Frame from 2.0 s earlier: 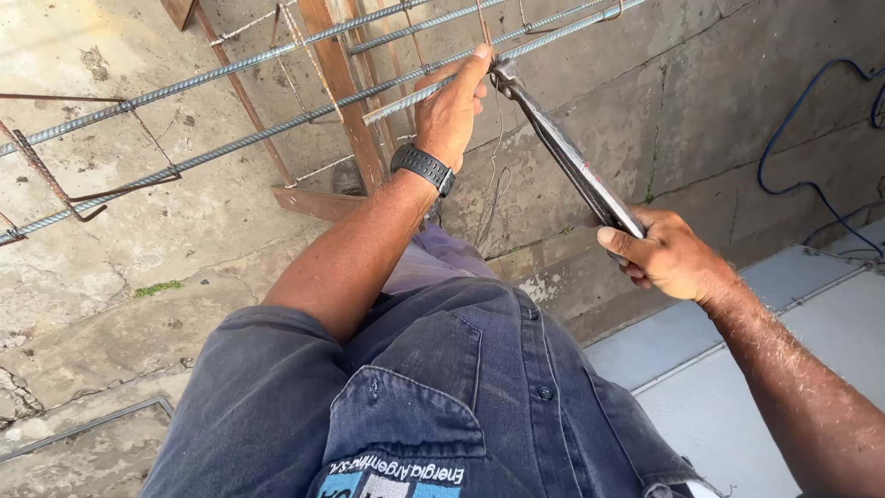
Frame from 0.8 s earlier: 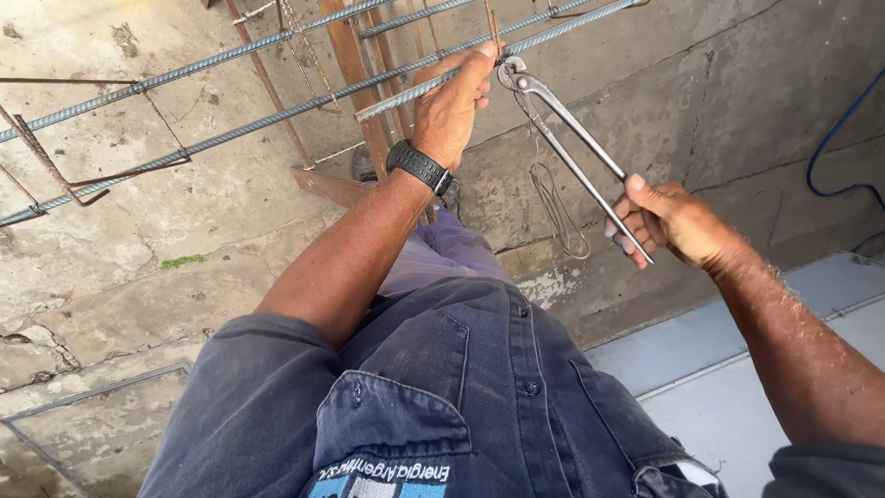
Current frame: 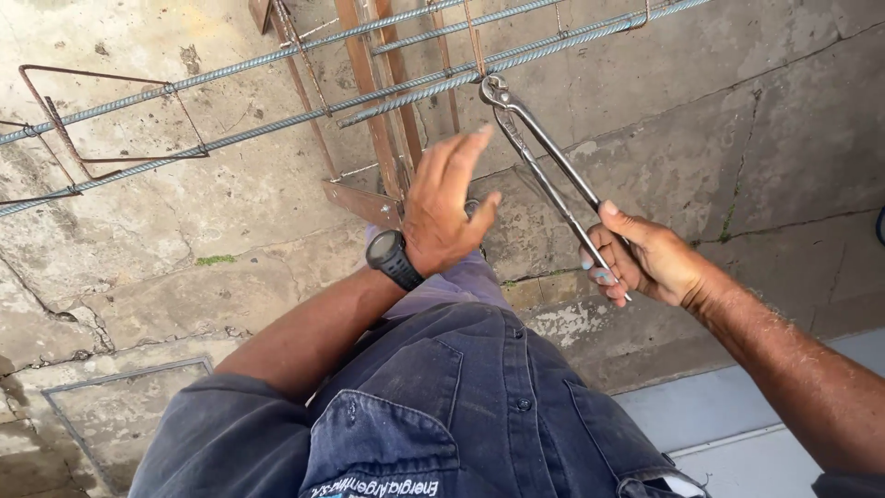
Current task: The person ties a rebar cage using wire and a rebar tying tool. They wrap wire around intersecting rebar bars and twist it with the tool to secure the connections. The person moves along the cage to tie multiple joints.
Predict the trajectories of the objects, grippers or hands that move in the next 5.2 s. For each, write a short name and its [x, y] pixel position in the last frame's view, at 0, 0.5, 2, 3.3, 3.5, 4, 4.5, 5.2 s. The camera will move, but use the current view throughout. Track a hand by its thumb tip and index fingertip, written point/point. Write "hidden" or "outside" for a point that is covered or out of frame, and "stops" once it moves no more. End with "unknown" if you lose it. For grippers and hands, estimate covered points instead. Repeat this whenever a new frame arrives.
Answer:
steel rebar tying pincers: [550, 177] [542, 177] [509, 236] [789, 262] [811, 252] outside outside outside
folded bundle of tie wire: [550, 194] hidden hidden outside outside outside outside outside
left hand: [496, 187]/[484, 126] [589, 219]/[593, 208] [536, 244]/[526, 243] outside/[884, 221] outside outside outside outside
right hand: [608, 200]/[583, 265] [596, 220]/[572, 267] [523, 293]/[529, 277] [818, 276]/[795, 264] [846, 262]/[825, 262] outside outside outside

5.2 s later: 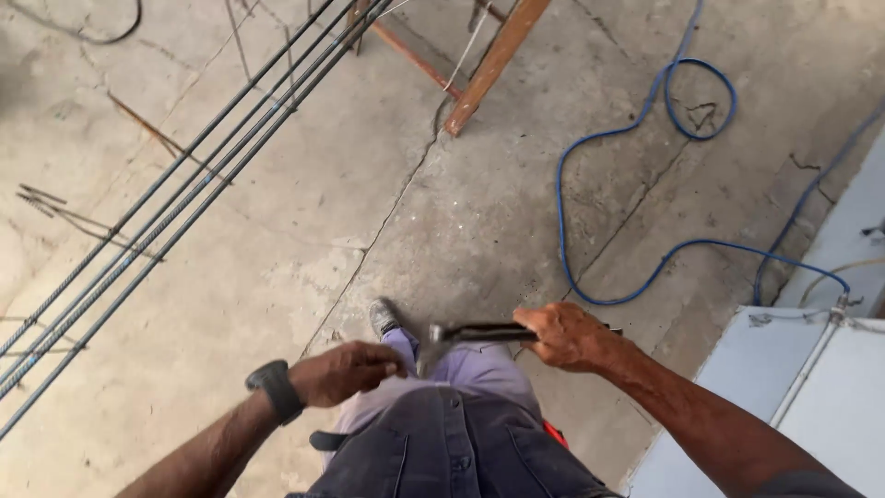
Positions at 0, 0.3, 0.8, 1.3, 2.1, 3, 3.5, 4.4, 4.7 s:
steel rebar tying pincers: [505, 332] [531, 191] [476, 4] outside hidden [344, 25] stops
folded bundle of tie wire: [394, 368] [339, 319] [315, 174] [305, 162] [306, 133] [296, 129] [186, 144] hidden hidden
left hand: [394, 369]/[411, 379] [345, 306]/[337, 320] [267, 124]/[292, 132] [244, 131]/[267, 137] [233, 117]/[250, 110] [230, 90]/[252, 92] [186, 121]/[184, 134] [212, 149]/[254, 163] [282, 164]/[279, 153]
right hand: [518, 341]/[528, 335] [528, 202]/[532, 212] outside outside [285, 3]/[279, 4] [267, 46]/[292, 53] [275, 38]/[285, 60] [275, 46]/[299, 42] [274, 44]/[296, 40]

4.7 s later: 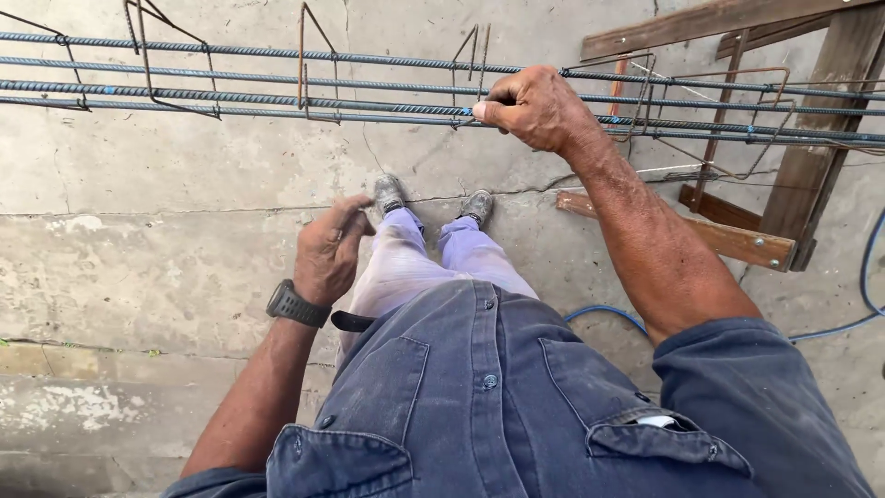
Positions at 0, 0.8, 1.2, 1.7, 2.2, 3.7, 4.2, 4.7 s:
folded bundle of tie wire: hidden [314, 137] [298, 142] [300, 256] [379, 154] hidden hidden [416, 191]
left hand: [358, 215]/[369, 199] [327, 116]/[310, 119] [321, 112]/[303, 118] [373, 194]/[377, 183] [387, 157]/[399, 166] [462, 142]/[475, 120] [475, 127]/[475, 146] [478, 125]/[472, 146]
right hand: [478, 112]/[499, 127] [486, 113]/[519, 133] [490, 113]/[519, 134] [482, 112]/[509, 133] [479, 111]/[527, 127] [477, 111]/[528, 123] [481, 113]/[518, 131] [509, 67]/[528, 68]

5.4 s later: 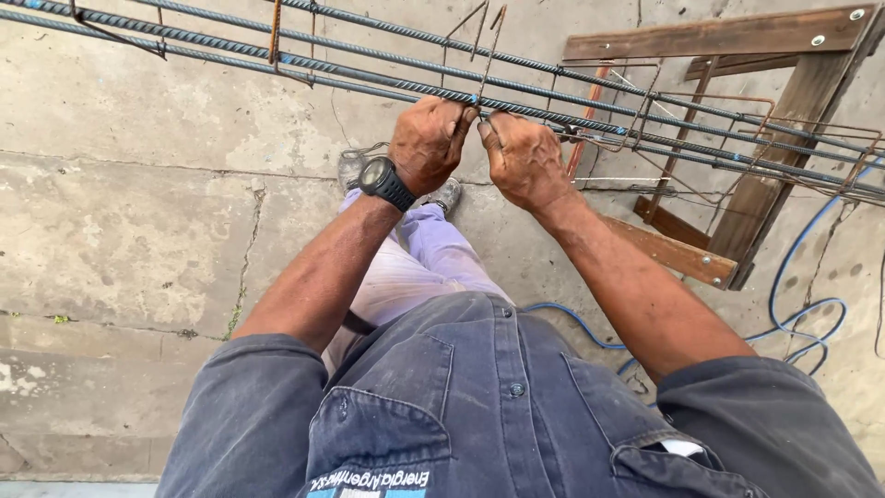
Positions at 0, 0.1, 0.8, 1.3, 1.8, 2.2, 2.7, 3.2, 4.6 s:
steel rebar tying pincers: [570, 136] [570, 136] [570, 136] [570, 136] [570, 136] [570, 136] [570, 136] hidden [649, 147]
folded bundle of tie wire: [362, 155] [364, 149] [366, 162] [367, 170] [374, 171] [357, 191] [367, 252] [338, 178] [429, 237]
left hand: [471, 111]/[465, 121] [471, 111]/[466, 123] [490, 110]/[467, 129] [484, 103]/[465, 132] [489, 110]/[476, 127] [487, 119]/[462, 133] [455, 146]/[453, 115] [473, 123]/[479, 130] [461, 126]/[473, 119]
right hand: [484, 124]/[494, 144] [480, 115]/[488, 135] [492, 97]/[490, 135] [510, 57]/[512, 70] [494, 108]/[505, 108] [479, 118]/[493, 112] [468, 102]/[490, 108] [464, 98]/[475, 98] [557, 158]/[585, 143]

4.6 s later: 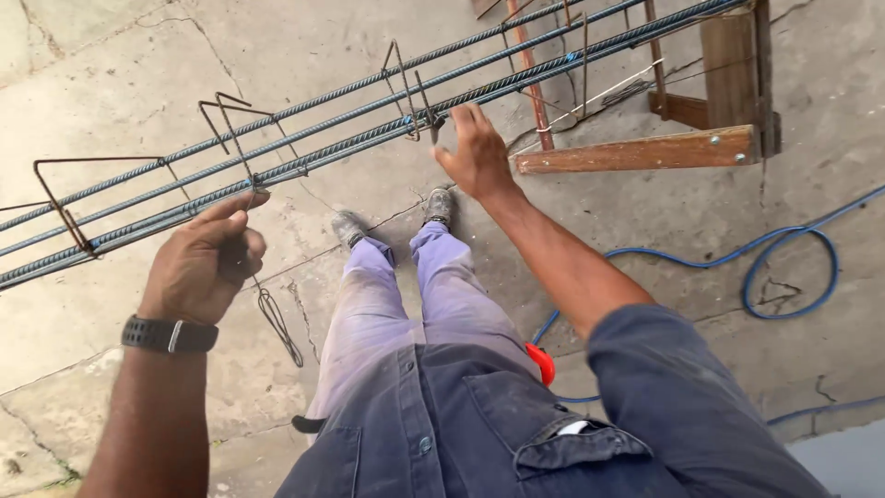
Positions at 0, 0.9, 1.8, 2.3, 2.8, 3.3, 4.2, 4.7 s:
steel rebar tying pincers: [433, 125] [437, 276] [334, 282] [338, 278] [332, 290] [334, 285] [304, 215] [301, 274]
folded bundle of tie wire: [278, 324] [266, 330] [269, 331] [275, 332] [279, 333] [283, 331] [322, 313] [341, 304]
left hand: [245, 216]/[265, 198] [235, 210]/[257, 185] [238, 217]/[261, 194] [238, 219]/[260, 198] [245, 216]/[264, 212] [245, 217]/[262, 204] [313, 219]/[290, 213] [300, 208]/[297, 234]
right hand: [439, 150]/[452, 122] [400, 283]/[397, 310] [324, 333]/[324, 300] [329, 317]/[316, 306] [306, 335]/[308, 312] [305, 327]/[314, 308] [321, 277]/[324, 266] [303, 336]/[347, 283]

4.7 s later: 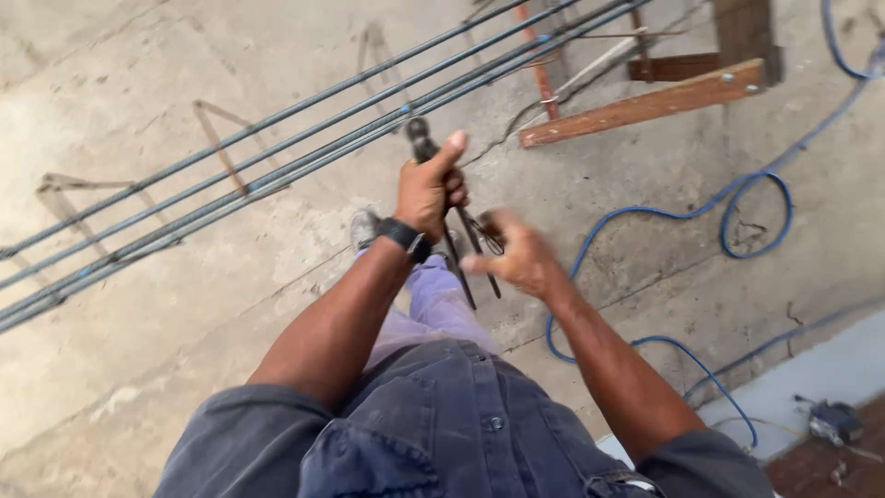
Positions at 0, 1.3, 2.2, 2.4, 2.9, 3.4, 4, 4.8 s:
steel rebar tying pincers: [449, 210] [450, 204] [459, 198] [459, 192] [446, 202] [462, 219] [483, 224] [624, 234]
folded bundle of tie wire: [487, 235] hidden hidden hidden hidden hidden hidden [499, 211]
left hand: [464, 136]/[452, 167] [478, 168]/[467, 191] [487, 195]/[482, 196] [497, 181]/[479, 195] [452, 177]/[459, 200] [474, 160]/[464, 201] [497, 178]/[491, 200] [499, 218]/[486, 252]
right hand: [461, 267]/[481, 220] [457, 279]/[472, 281] [477, 266]/[487, 268] [474, 262]/[492, 258] [456, 283]/[471, 298] [483, 289]/[487, 284] [489, 303]/[507, 298] [582, 303]/[592, 312]

